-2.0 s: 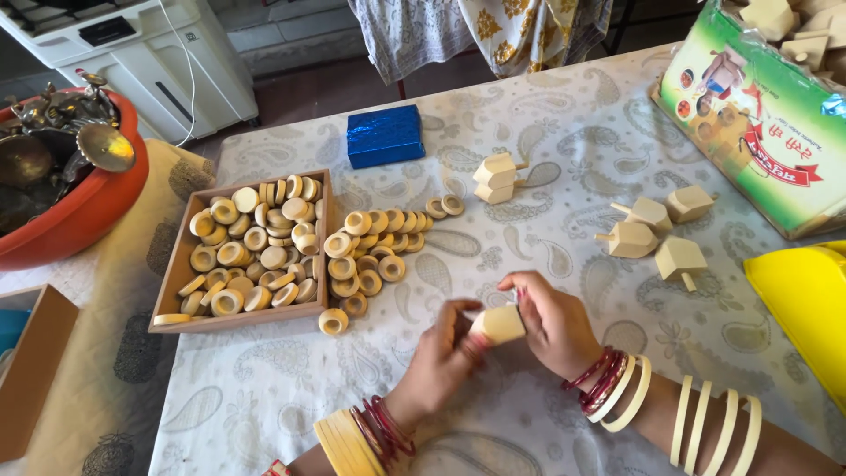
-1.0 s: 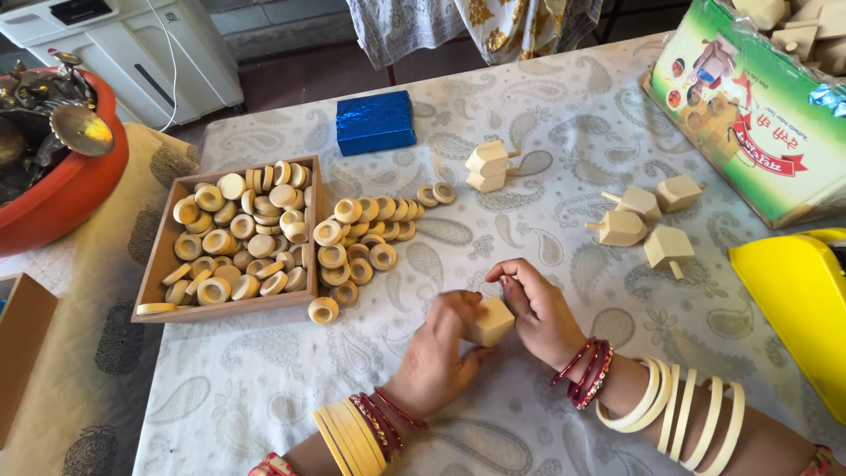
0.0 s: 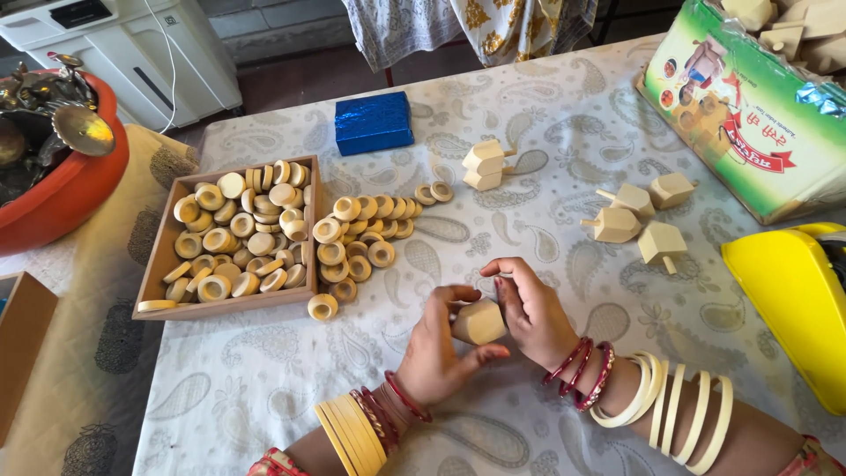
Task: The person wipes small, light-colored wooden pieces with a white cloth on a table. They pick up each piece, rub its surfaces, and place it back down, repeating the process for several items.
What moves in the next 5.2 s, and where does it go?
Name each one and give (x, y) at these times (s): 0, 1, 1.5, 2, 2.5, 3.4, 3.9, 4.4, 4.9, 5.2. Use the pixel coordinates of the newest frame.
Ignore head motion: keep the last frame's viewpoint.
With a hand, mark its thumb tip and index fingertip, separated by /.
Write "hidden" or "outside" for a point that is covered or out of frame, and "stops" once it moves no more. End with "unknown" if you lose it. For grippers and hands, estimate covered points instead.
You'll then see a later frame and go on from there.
light wooden spinning top: (480, 323) (437, 283) (446, 282) (474, 132) (478, 133) (486, 142) stops
light wooden spinning top: (615, 225) (615, 225) (615, 225) (615, 225) (615, 225) (615, 225) (615, 222) (486, 303) (478, 305) (473, 305)
small white cloth: hidden (516, 263) (483, 285) (483, 292) (486, 296) (482, 294) (502, 276) (523, 257) (495, 281) (476, 296)
left hand: (491, 338)/(473, 295) (431, 293)/(432, 263) (448, 293)/(435, 266) (486, 136)/(463, 115) (488, 131)/(466, 115) (551, 161)/(553, 114) (623, 234)/(607, 197) (497, 324)/(485, 288) (447, 324)/(449, 303) (450, 320)/(454, 309)
right hand: (498, 283)/(487, 272) (534, 234)/(500, 243) (482, 259)/(472, 262) (483, 268)/(474, 272) (487, 272)/(479, 277) (485, 270)/(477, 275) (497, 256)/(484, 253) (532, 238)/(520, 237) (448, 332)/(444, 291) (459, 326)/(484, 290)

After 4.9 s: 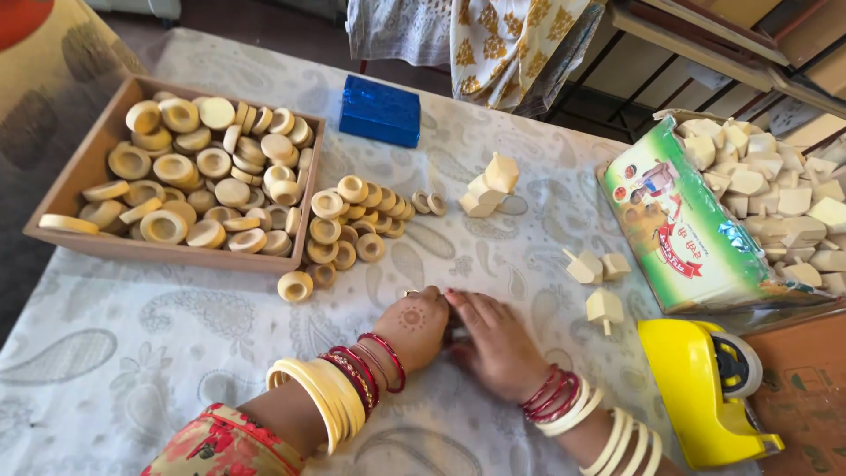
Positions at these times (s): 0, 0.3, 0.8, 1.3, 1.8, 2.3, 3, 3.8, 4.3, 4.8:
light wooden spinning top: (467, 316) (462, 316) (476, 321) (489, 325) (485, 320) (476, 308) (488, 332) (461, 317) (454, 315) (452, 316)
small white cloth: (485, 298) (471, 307) (480, 310) (479, 300) (498, 345) (489, 295) (495, 297) (500, 300) (464, 299) (476, 307)
left hand: (433, 330)/(436, 311) (436, 327)/(439, 318) (460, 322)/(460, 338) (476, 343)/(474, 350) (457, 334)/(454, 324) (456, 316)/(466, 335) (460, 340)/(465, 329) (468, 339)/(461, 297) (462, 334)/(450, 312) (463, 330)/(448, 313)
right hand: (464, 326)/(467, 289) (451, 331)/(478, 303) (480, 340)/(473, 298) (511, 287)/(477, 299) (498, 288)/(482, 326) (503, 306)/(490, 286) (488, 302)/(478, 323) (517, 291)/(497, 295) (462, 324)/(468, 290) (461, 322)/(452, 294)

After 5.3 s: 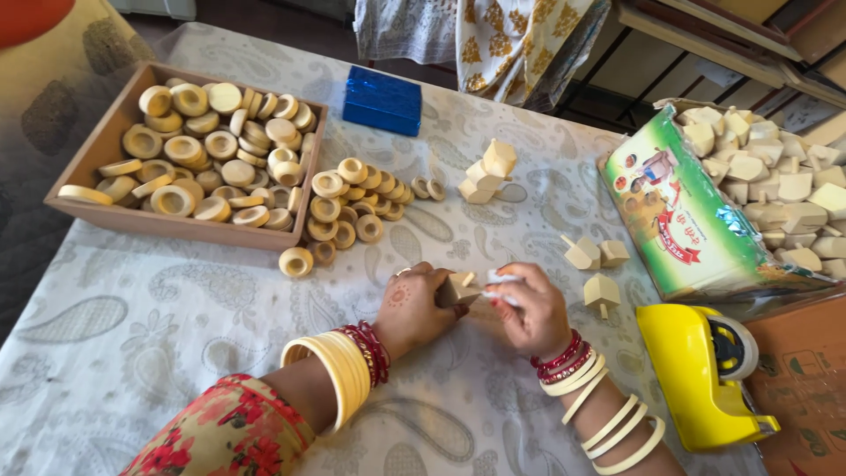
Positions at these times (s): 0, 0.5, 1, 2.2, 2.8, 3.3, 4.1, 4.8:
light wooden spinning top: (457, 290) (463, 295) (467, 297) (471, 280) (477, 283) (451, 263) (475, 271) (481, 273)
small white cloth: (501, 286) (472, 281) (492, 283) (481, 302) (496, 252) (506, 290) (529, 266) hidden
left hand: (466, 310)/(449, 288) (460, 316)/(458, 283) (469, 294)/(468, 287) (453, 299)/(484, 285) (469, 302)/(473, 268) (459, 275)/(447, 246) (464, 282)/(465, 256) (465, 296)/(483, 284)
right hand: (496, 293)/(488, 282) (473, 287)/(470, 273) (488, 282)/(477, 273) (478, 270)/(463, 260) (513, 276)/(491, 245) (486, 282)/(494, 272) (518, 279)/(514, 250) (488, 274)/(479, 294)

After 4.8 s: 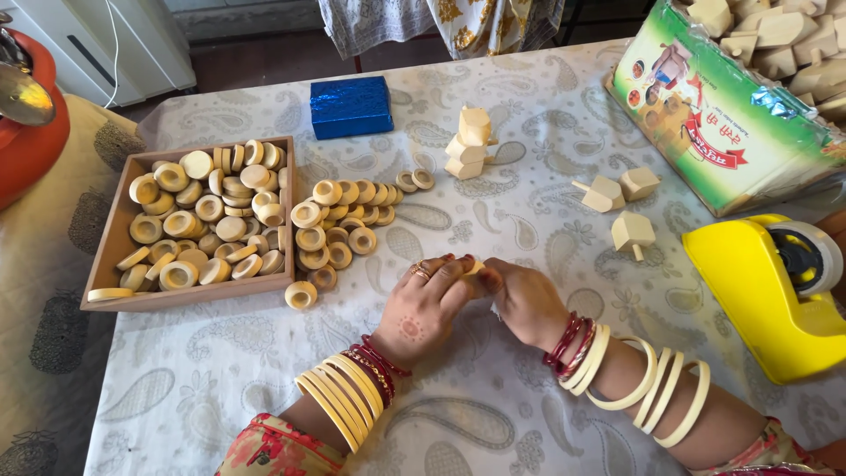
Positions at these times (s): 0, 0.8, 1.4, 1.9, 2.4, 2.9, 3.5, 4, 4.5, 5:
light wooden spinning top: (473, 270) (461, 274) (460, 267) (459, 278) (458, 291) (458, 283) (465, 285) (469, 278) stops
small white cloth: hidden hidden (461, 282) (473, 265) (460, 274) (451, 287) (476, 268) (497, 252) (491, 262) (499, 248)
left hand: (457, 301)/(471, 285) (459, 289)/(473, 257) (441, 269)/(462, 249) (445, 271)/(465, 257) (460, 309)/(454, 271) (451, 304)/(446, 282) (458, 298)/(445, 285) (455, 303)/(444, 280) (454, 300)/(440, 282) (451, 295)/(445, 289)
right hand: (483, 269)/(486, 287) (486, 288)/(476, 249) (464, 312)/(453, 301) (476, 284)/(467, 268) (471, 292)/(460, 287) (476, 287)/(462, 288) (481, 277)/(459, 273) (494, 258)/(480, 250) (495, 263)/(479, 254) (499, 255)/(489, 246)

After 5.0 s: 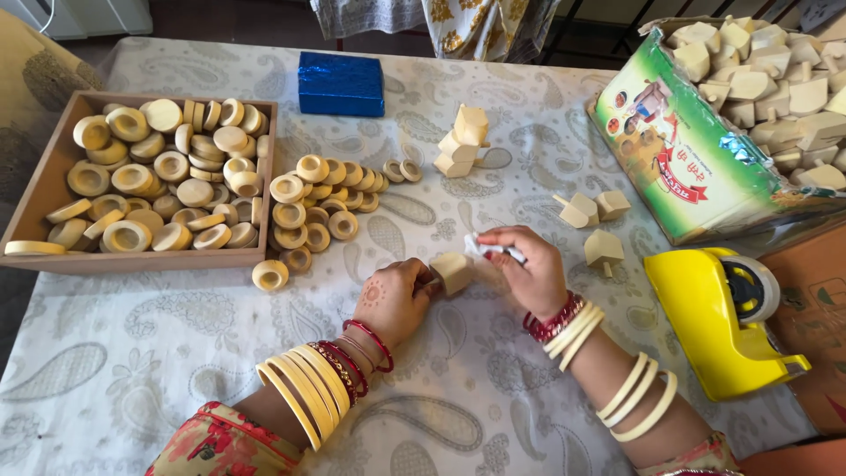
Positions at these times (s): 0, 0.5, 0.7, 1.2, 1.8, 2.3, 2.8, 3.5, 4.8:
light wooden spinning top: (451, 271) (448, 268) (444, 280) (447, 272) (445, 271) (442, 280) (451, 279) (447, 276) (423, 286)
small white cloth: (486, 247) (483, 253) (444, 263) (472, 263) (449, 264) (437, 272) (471, 268) (453, 270) (440, 279)
left hand: (433, 289)/(427, 282) (429, 284)/(422, 284) (431, 286)/(425, 285) (430, 286)/(425, 282) (418, 285)/(427, 276) (419, 296)/(426, 288) (421, 290)/(431, 286) (422, 287)/(431, 287) (440, 302)/(433, 262)
right hand: (485, 254)/(478, 244) (478, 260)/(471, 249) (470, 274)/(447, 267) (471, 270)/(464, 256) (460, 277)/(451, 272) (457, 284)/(443, 276) (473, 274)/(471, 265) (478, 282)/(460, 281) (446, 297)/(430, 256)

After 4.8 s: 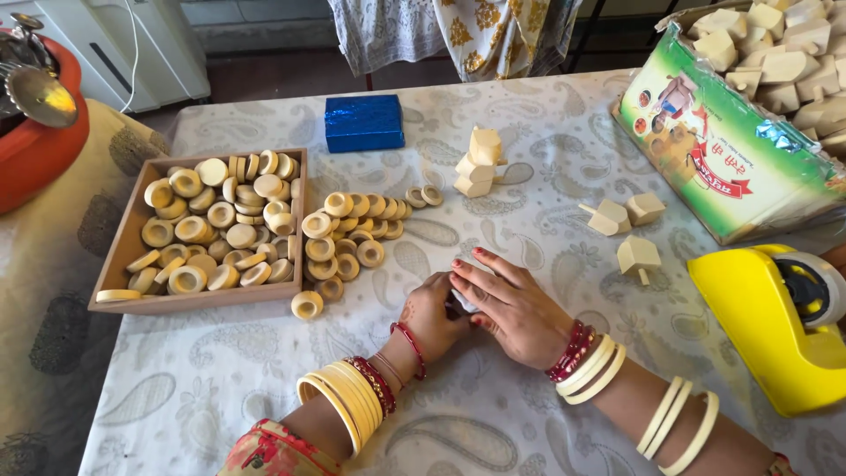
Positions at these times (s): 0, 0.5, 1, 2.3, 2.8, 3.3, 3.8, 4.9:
light wooden spinning top: (457, 304) (472, 302) (449, 280) (442, 160) (437, 171) (435, 171) (441, 170) (441, 170)
light wooden spinning top: (609, 218) (609, 218) (609, 218) (609, 218) (609, 218) (609, 218) (609, 218) (473, 288)
small white cloth: (465, 299) (484, 283) (508, 268) (507, 271) (509, 272) (507, 273) (507, 276) (513, 250)
left hand: (473, 320)/(464, 281) (479, 325)/(473, 281) (458, 288)/(442, 250) (445, 140)/(418, 157) (439, 156)/(436, 150) (431, 157)/(432, 158) (470, 128)/(468, 122) (491, 304)/(474, 272)
right hand: (473, 315)/(453, 277) (486, 319)/(472, 272) (501, 276)/(503, 259) (509, 283)/(508, 266) (508, 285)/(509, 267) (507, 286)/(508, 268) (508, 285)/(508, 269) (506, 263)/(508, 240)

